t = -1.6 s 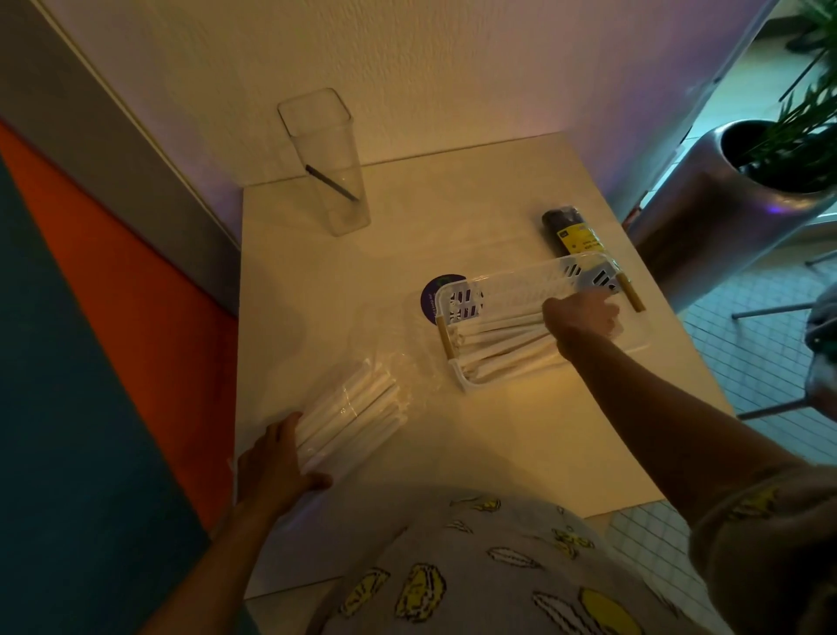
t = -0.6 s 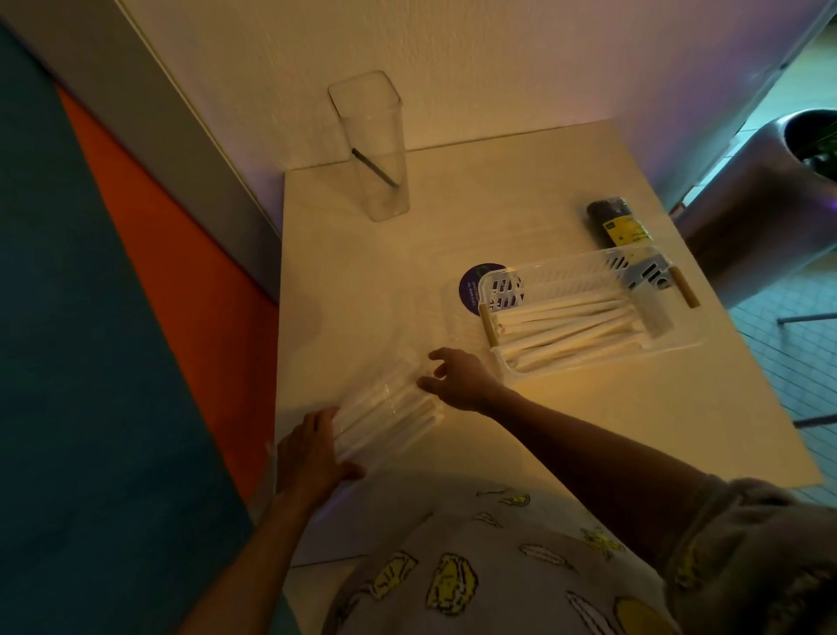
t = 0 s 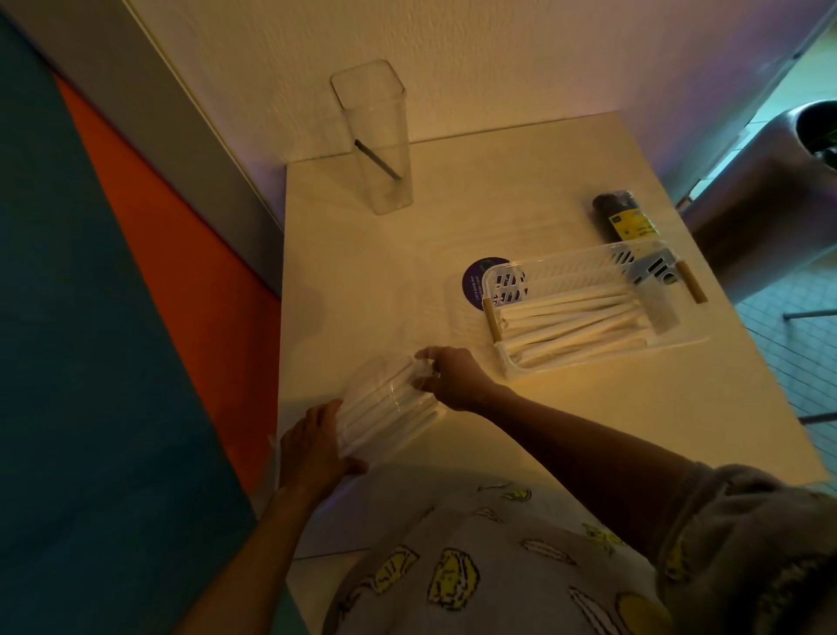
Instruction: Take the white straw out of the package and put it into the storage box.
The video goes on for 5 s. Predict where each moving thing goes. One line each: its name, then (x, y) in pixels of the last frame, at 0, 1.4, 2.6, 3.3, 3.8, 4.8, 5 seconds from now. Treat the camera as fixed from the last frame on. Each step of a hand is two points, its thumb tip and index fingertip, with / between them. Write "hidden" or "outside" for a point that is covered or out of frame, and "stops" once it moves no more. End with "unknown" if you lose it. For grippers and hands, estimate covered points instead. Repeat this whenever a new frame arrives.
bunch of white wrapped straws: hidden (399, 380) (440, 323) (544, 163) (588, 299) (575, 309) (575, 314)
left hand: (373, 469)/(339, 400) (371, 463)/(338, 399) (371, 462)/(338, 399) (369, 454)/(339, 389) (370, 452)/(341, 386) stops
right hand: (414, 382)/(417, 358) (427, 346)/(428, 347) (450, 280)/(446, 277) (542, 120)/(539, 97) (545, 298)/(533, 285) (528, 293)/(519, 290) (491, 282)/(476, 282)

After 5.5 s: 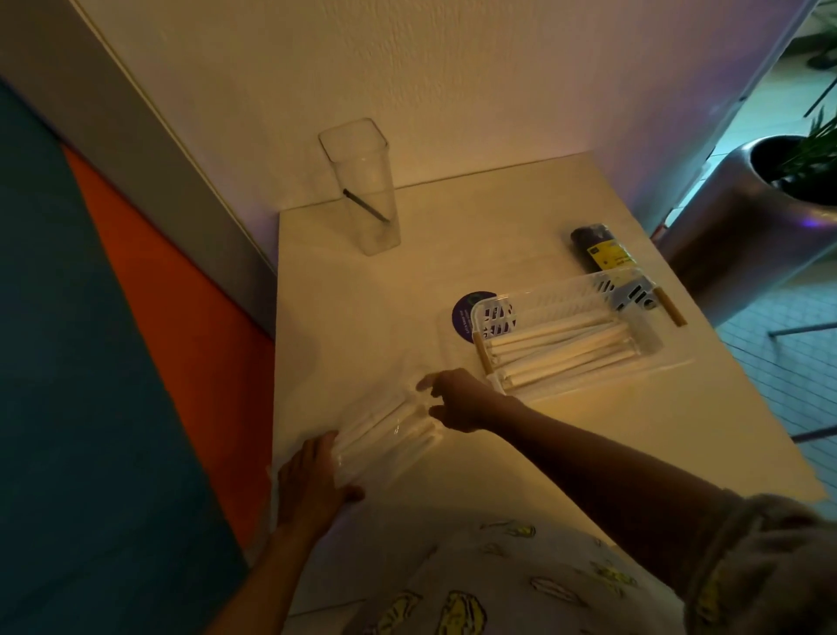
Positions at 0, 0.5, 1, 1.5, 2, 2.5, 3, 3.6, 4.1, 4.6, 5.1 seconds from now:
bunch of white wrapped straws: hidden hidden hidden hidden hidden (386, 425) (387, 414) (392, 399) (401, 392) (424, 346) (444, 315)
single white wrapped straw: hidden hidden hidden hidden hidden hidden hidden hidden hidden (435, 433) (445, 463)
left hand: (368, 491)/(335, 432) (366, 490)/(334, 436) (367, 488)/(334, 434) (367, 489)/(335, 434) (366, 491)/(336, 436) (366, 490)/(337, 436) (367, 492)/(339, 436) (368, 491)/(340, 436) (367, 493)/(340, 438) (368, 490)/(340, 419) (389, 491)/(365, 414)
right hand: (431, 410)/(418, 386) (407, 429)/(395, 381) (406, 422)/(401, 399) (390, 410)/(393, 405) (408, 395)/(409, 394) (409, 396)/(421, 394) (396, 390)/(414, 389) (409, 369)/(409, 370) (417, 352)/(413, 353) (436, 298)/(437, 296) (455, 268)/(458, 259)

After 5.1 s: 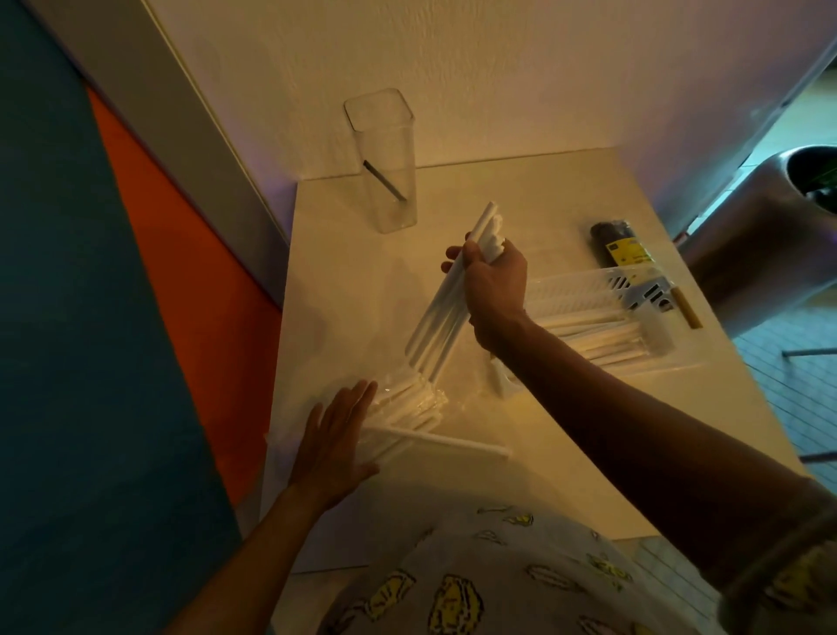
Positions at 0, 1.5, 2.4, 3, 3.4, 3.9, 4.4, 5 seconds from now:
bunch of white wrapped straws: (455, 293) (583, 330) (565, 331) stops
single white wrapped straw: (437, 440) (437, 440) (424, 445) (401, 411) (394, 407) hidden hidden hidden
left hand: (383, 464)/(367, 385) (391, 453)/(382, 402) (391, 453)/(380, 396) (380, 472)/(332, 381) (372, 473)/(345, 411) (371, 463)/(346, 404) stops
right hand: (472, 245)/(476, 237) (533, 341)/(521, 330) (461, 445)/(457, 420) (440, 407)/(436, 396) (423, 389)/(433, 373) (404, 385)/(412, 376) (391, 381)/(404, 374) (387, 398)/(390, 379)

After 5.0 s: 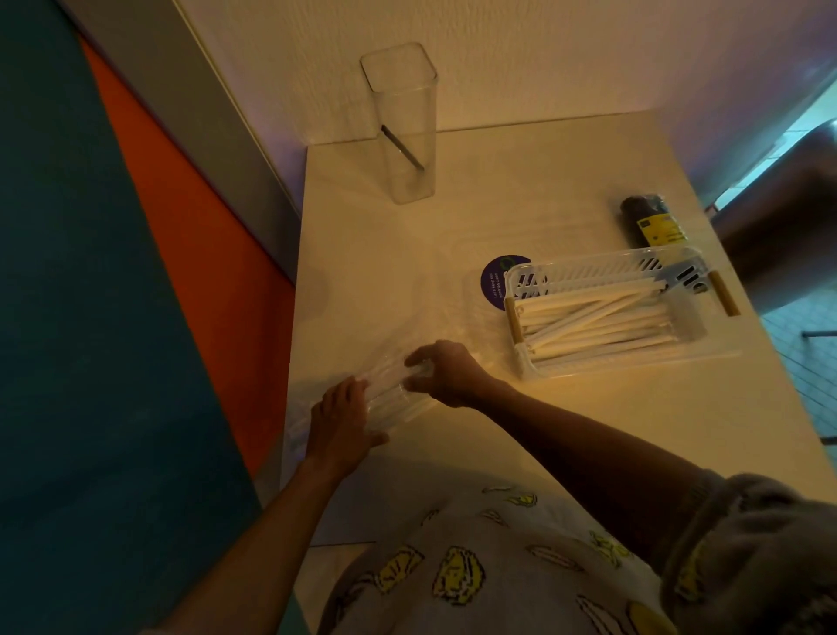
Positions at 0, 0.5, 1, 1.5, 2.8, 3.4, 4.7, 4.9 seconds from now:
bunch of white wrapped straws: hidden (401, 379) (401, 380) (406, 372) (456, 295) (576, 209) (602, 315) (604, 318)
left hand: (392, 435)/(365, 381) (388, 432)/(365, 383) (383, 423)/(365, 382) (385, 418)/(366, 382) (374, 406)/(360, 377) (373, 403)/(357, 374) (377, 409)/(362, 384) (375, 413)/(360, 385)
right hand: (405, 380)/(409, 360) (417, 367)/(420, 357) (415, 368)/(417, 362) (421, 352)/(421, 350) (466, 252)/(460, 258) (591, 153)/(592, 147) (553, 336)/(535, 317) (554, 341)/(534, 325)

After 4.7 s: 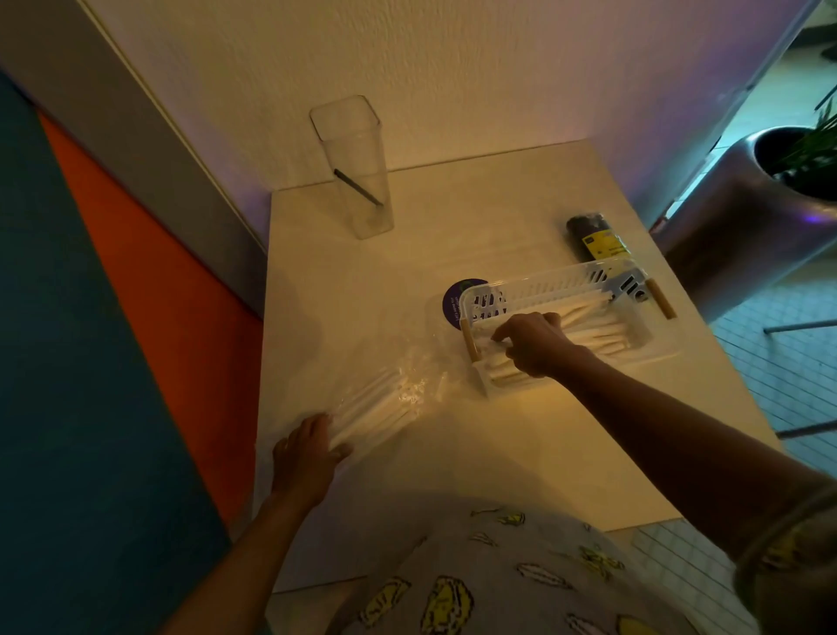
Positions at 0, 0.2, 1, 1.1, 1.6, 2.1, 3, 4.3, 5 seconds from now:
clear plastic straw package: (360, 414) (359, 417) (352, 420) (350, 421) (353, 428) (351, 437) (356, 435) stops
bunch of white wrapped straws: hidden hidden hidden hidden hidden hidden (357, 422) (360, 410) (366, 390)
left hand: (346, 440)/(331, 416) (344, 444)/(329, 418) (346, 447)/(330, 418) (346, 449)/(327, 419) (346, 461)/(333, 422) (344, 460)/(330, 421) (348, 462)/(331, 421) (351, 463)/(330, 424) (349, 455)/(324, 419)
right hand: (510, 351)/(492, 335) (511, 357)/(492, 342) (418, 350)/(404, 346) (414, 370)/(402, 366) (389, 416)/(396, 382) (392, 419)/(387, 403) (369, 411)/(365, 395) (366, 383)/(369, 388) (362, 368)/(362, 364)

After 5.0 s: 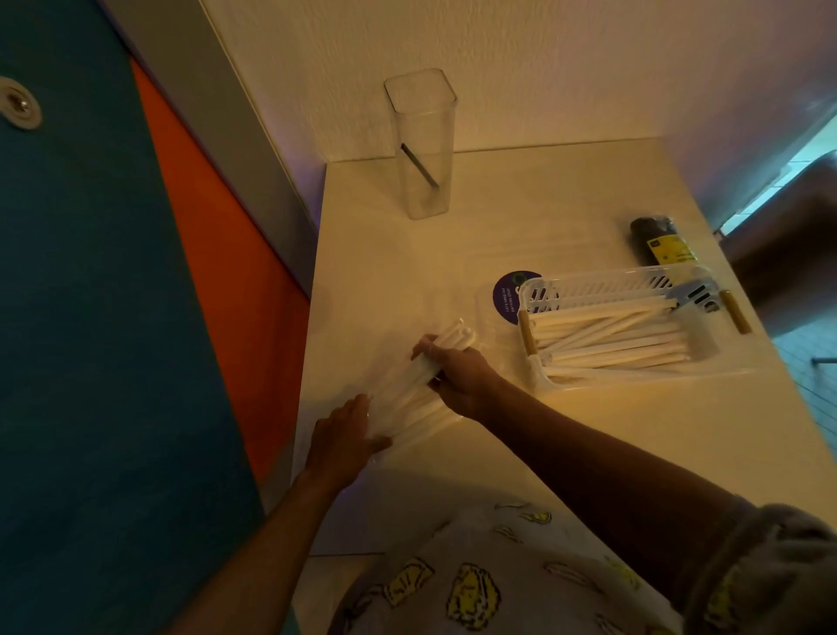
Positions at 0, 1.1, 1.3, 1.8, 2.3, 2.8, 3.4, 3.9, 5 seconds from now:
clear plastic straw package: (399, 410) (408, 401) (412, 398) (419, 391) (423, 400) (424, 413) (423, 415) (419, 411) (400, 419)
bunch of white wrapped straws: (418, 371) (493, 262) (529, 227) (616, 184) (625, 313) (614, 326) (614, 315) (615, 316) (605, 318)
left hand: (392, 433)/(369, 394) (387, 424)/(379, 397) (390, 420)/(379, 393) (401, 416)/(389, 389) (409, 431)/(393, 404) (410, 445)/(390, 424) (407, 448)/(391, 418) (400, 442)/(385, 412) (386, 439)/(377, 409)
right hand: (417, 348)/(417, 344) (500, 220)/(507, 213) (546, 182)/(553, 174) (596, 169)/(602, 134) (579, 323)/(557, 301) (570, 344)/(553, 331) (560, 337)/(542, 311) (557, 330)/(536, 304) (452, 390)/(438, 368)

